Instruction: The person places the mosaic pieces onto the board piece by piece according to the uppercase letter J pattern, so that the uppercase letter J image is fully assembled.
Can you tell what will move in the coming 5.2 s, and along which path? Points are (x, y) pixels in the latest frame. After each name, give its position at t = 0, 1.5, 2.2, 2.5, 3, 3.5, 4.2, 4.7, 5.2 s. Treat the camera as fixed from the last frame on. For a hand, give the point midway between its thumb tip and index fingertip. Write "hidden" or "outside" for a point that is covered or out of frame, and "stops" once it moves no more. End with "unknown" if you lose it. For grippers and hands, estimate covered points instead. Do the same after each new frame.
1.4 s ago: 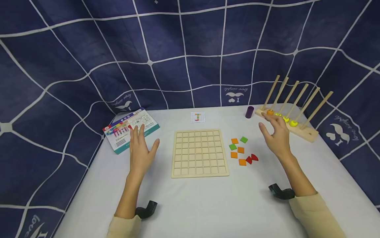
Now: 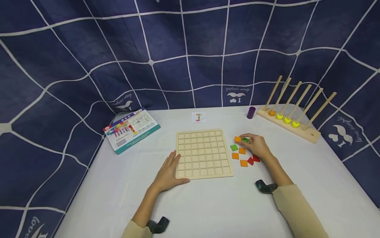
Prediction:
orange square tile: (237, 139) (194, 140) stops
green square tile: (246, 140) (246, 140) (246, 140) (246, 140) (246, 140) (245, 140) (222, 138) (204, 139) (200, 139)
right hand: (238, 141) (193, 141) (194, 140) (206, 141) (241, 141) (248, 143) (223, 139) (205, 140) (199, 140)

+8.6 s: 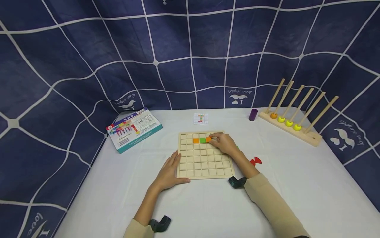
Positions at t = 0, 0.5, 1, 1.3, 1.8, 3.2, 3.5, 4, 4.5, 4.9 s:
orange square tile: (238, 157) (238, 157) (238, 157) (238, 157) (237, 157) (215, 144) (206, 143) (203, 145) stops
right hand: (208, 140) (208, 140) (219, 141) (232, 149) (239, 158) (215, 145) (205, 144) (202, 146) (202, 146) (215, 145)

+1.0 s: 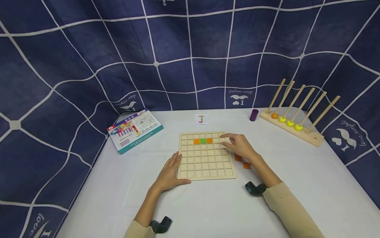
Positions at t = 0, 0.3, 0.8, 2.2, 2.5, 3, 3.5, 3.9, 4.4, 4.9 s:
orange square tile: (239, 158) (239, 158) (238, 158) (215, 145) (207, 144) (204, 145) stops
right hand: (220, 141) (233, 149) (239, 159) (216, 146) (205, 144) (203, 146) (203, 147) (215, 146) (242, 156) (247, 168)

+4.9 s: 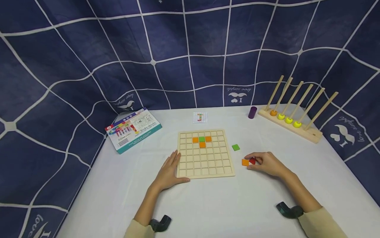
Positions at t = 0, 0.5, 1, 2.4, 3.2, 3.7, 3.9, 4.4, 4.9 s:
green square tile: (236, 147) (236, 147) (235, 147) (203, 150) stops
orange square tile: (245, 162) (243, 157) (243, 157) (243, 157) (243, 157) (243, 157) (243, 157) (243, 157) (238, 154)
right hand: (246, 166) (245, 160) (237, 149) (201, 152) (211, 152) (238, 154) (244, 156) (244, 160) (239, 156)

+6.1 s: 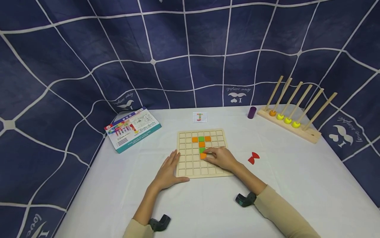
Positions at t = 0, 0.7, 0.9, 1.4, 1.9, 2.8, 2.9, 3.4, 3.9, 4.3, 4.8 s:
red quarter-circle tile: (256, 155) (256, 155) (256, 155) (256, 155) (256, 155) (260, 157) (260, 157) (259, 156) (244, 151) (216, 155) (204, 159)
right hand: (202, 157) (202, 158) (202, 159) (210, 155) (246, 155) (260, 160) (261, 159) (259, 158) (243, 153) (213, 158) (201, 161)

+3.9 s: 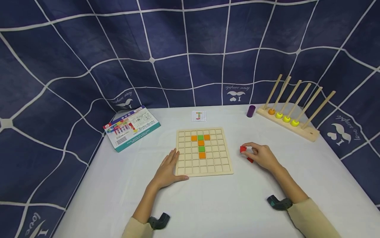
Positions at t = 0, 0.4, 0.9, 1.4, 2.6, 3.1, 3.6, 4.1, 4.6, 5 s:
red quarter-circle tile: (243, 149) (215, 154) (203, 157) stops
red quarter-circle tile: (250, 160) (250, 160) (250, 160) (250, 160) (250, 160) (250, 157) (245, 152) (246, 150) stops
right hand: (242, 152) (212, 156) (200, 160) (200, 161) (244, 159) (249, 160) (245, 155) (246, 153) (246, 152) (251, 150)

